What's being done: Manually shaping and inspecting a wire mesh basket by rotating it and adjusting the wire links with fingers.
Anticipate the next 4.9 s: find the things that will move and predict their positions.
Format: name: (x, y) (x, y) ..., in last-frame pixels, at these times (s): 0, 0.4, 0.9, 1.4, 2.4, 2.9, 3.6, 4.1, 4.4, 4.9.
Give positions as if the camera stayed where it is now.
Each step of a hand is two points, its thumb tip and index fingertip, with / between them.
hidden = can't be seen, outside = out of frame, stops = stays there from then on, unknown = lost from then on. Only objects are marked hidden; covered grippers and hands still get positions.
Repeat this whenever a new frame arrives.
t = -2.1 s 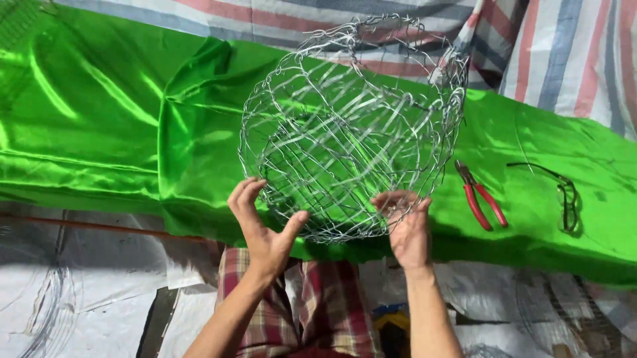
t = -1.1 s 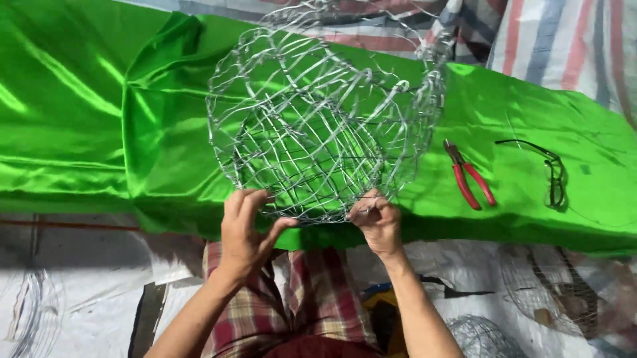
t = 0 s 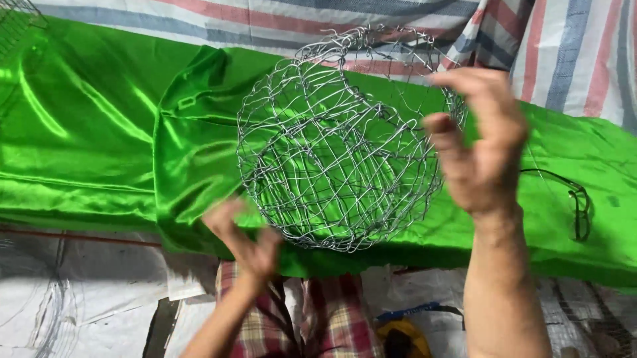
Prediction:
silver wire mesh basket: (346, 139) (352, 128) (353, 129) (354, 140) (348, 158) (335, 169) (352, 186) (344, 189) (351, 178) (365, 164)
left hand: (273, 221)/(253, 199) (318, 260)/(315, 243) (317, 241)/(330, 220) (308, 260)/(309, 242) (231, 142)/(231, 98) (245, 146)/(233, 136) (266, 128)/(264, 125) (263, 128)/(258, 128) (241, 124)/(247, 114) (221, 120)/(227, 118)
right hand: (436, 126)/(434, 85) (376, 119)/(402, 129) (366, 111)/(406, 139) (519, 67)/(494, 61) (444, 172)/(418, 179) (411, 116)/(386, 114) (385, 122)/(385, 114) (390, 125)/(390, 115) (387, 126)/(387, 115) (422, 139)/(423, 118)

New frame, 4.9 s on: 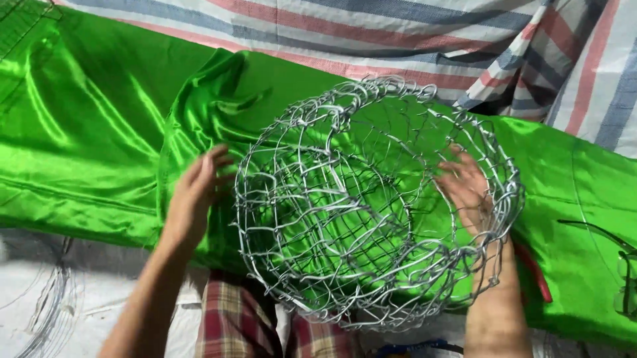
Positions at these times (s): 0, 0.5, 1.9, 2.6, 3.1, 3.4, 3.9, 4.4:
silver wire mesh basket: (376, 203) (364, 180) (356, 176) (355, 175) (356, 184) (358, 177) (356, 177) (349, 179)
left hand: (211, 156)/(224, 144) (241, 250)/(240, 206) (272, 276)/(277, 264) (293, 282)/(270, 277) (226, 258)/(271, 264) (245, 233)/(267, 262) (258, 242)/(273, 261) (232, 250)/(268, 257)
right hand: (446, 179)/(450, 151) (384, 310)/(408, 278) (347, 303)/(346, 294) (328, 295)/(327, 297) (335, 293)/(331, 297) (335, 292)/(331, 295) (345, 295)/(334, 290) (364, 315)/(382, 298)

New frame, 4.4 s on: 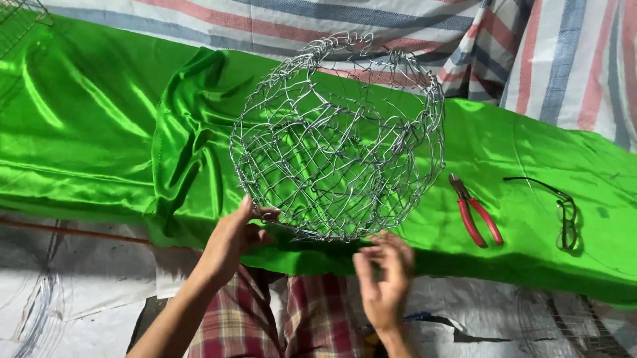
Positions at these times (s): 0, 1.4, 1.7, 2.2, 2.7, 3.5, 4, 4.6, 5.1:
silver wire mesh basket: (338, 139) (336, 145) (340, 141) (340, 138) (345, 137) (338, 155) (338, 156) (340, 151) (341, 143)
left hand: (243, 200)/(272, 214) (211, 111)/(208, 97) (235, 117)/(246, 100) (229, 95)/(249, 93) (222, 87)/(252, 94) (221, 156)/(228, 145) (230, 115)/(233, 145) (223, 95)/(221, 115) (227, 95)/(226, 82)
right hand: (358, 254)/(372, 239) (458, 170)/(455, 134) (447, 159)/(438, 122) (470, 140)/(438, 114) (467, 146)/(429, 132) (471, 116)/(437, 107) (422, 132)/(390, 134) (437, 145)/(410, 134) (439, 159)/(410, 142)

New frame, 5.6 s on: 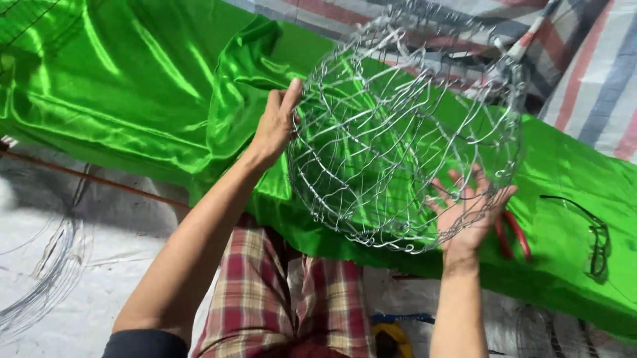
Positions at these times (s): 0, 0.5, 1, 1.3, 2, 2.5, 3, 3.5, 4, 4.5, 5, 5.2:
silver wire mesh basket: (406, 127) (399, 138) (406, 136) (404, 129) (396, 135) (389, 134) (386, 130) (385, 136) (371, 130) (366, 130) stops
left hand: (300, 78)/(295, 94) (273, 119)/(276, 119) (364, 250)/(347, 229) (366, 234)/(357, 223) (351, 244)/(345, 221) (355, 229)/(326, 205) (344, 220)/(327, 208) (341, 223)/(324, 194) (354, 227)/(315, 191) (345, 227)/(314, 190) (343, 227)/(320, 194) (345, 227)/(323, 196)
right hand: (514, 192)/(474, 165) (503, 229)/(501, 214) (363, 240)/(382, 212) (380, 217)/(394, 199) (383, 229)/(399, 209) (375, 241)/(403, 225) (361, 227)/(393, 237) (388, 234)/(427, 231) (384, 233)/(416, 215) (386, 235)/(416, 212) (406, 227)/(418, 209) (412, 221)/(423, 212)

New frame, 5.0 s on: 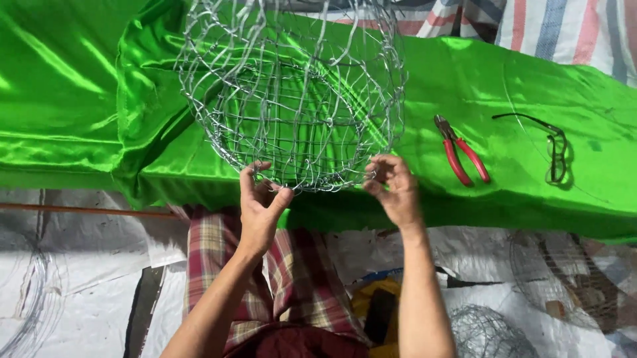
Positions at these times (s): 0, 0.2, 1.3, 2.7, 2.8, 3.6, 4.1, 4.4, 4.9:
silver wire mesh basket: (293, 85) (296, 82) (315, 79) (309, 103) (307, 100) (306, 95) (297, 84) stops
left hand: (291, 190)/(266, 163) (294, 191)/(270, 164) (190, 52)/(213, 50) (168, 91)/(172, 70) (163, 72)/(172, 52) (168, 35)/(196, 43) (307, 220)/(290, 183) (305, 208)/(282, 207) (308, 205)/(287, 208)
right hand: (359, 182)/(371, 162) (367, 175)/(377, 164) (431, 128)/(396, 123) (401, 174)/(403, 166) (413, 172)/(418, 163) (419, 133)/(416, 115) (323, 208)/(342, 181) (331, 205)/(339, 195) (320, 208)/(345, 196)

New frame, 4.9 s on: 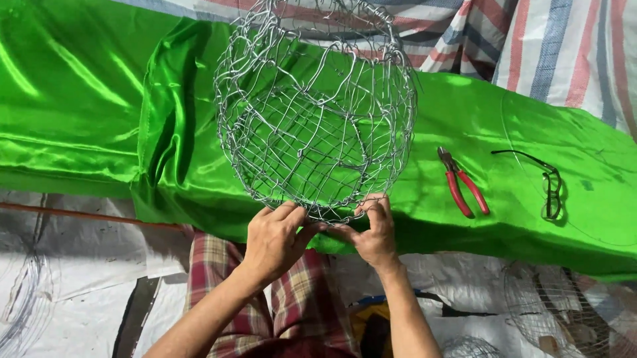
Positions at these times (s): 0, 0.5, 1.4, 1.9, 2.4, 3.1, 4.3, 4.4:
silver wire mesh basket: (316, 109) (321, 107) (323, 104) (303, 113) (303, 108) (316, 108) stops
left hand: (324, 225)/(303, 227) (324, 227)/(306, 229) (209, 81)/(221, 73) (251, 227)/(240, 214) (285, 223)/(262, 219) (262, 209)/(250, 192) (344, 183)/(299, 126) (353, 175)/(303, 113)
right hand: (332, 227)/(356, 215) (335, 216)/(362, 216) (422, 155)/(405, 145) (350, 246)/(375, 227) (325, 223)/(332, 215) (318, 240)/(320, 231) (371, 164)/(385, 146) (361, 162)/(374, 142)

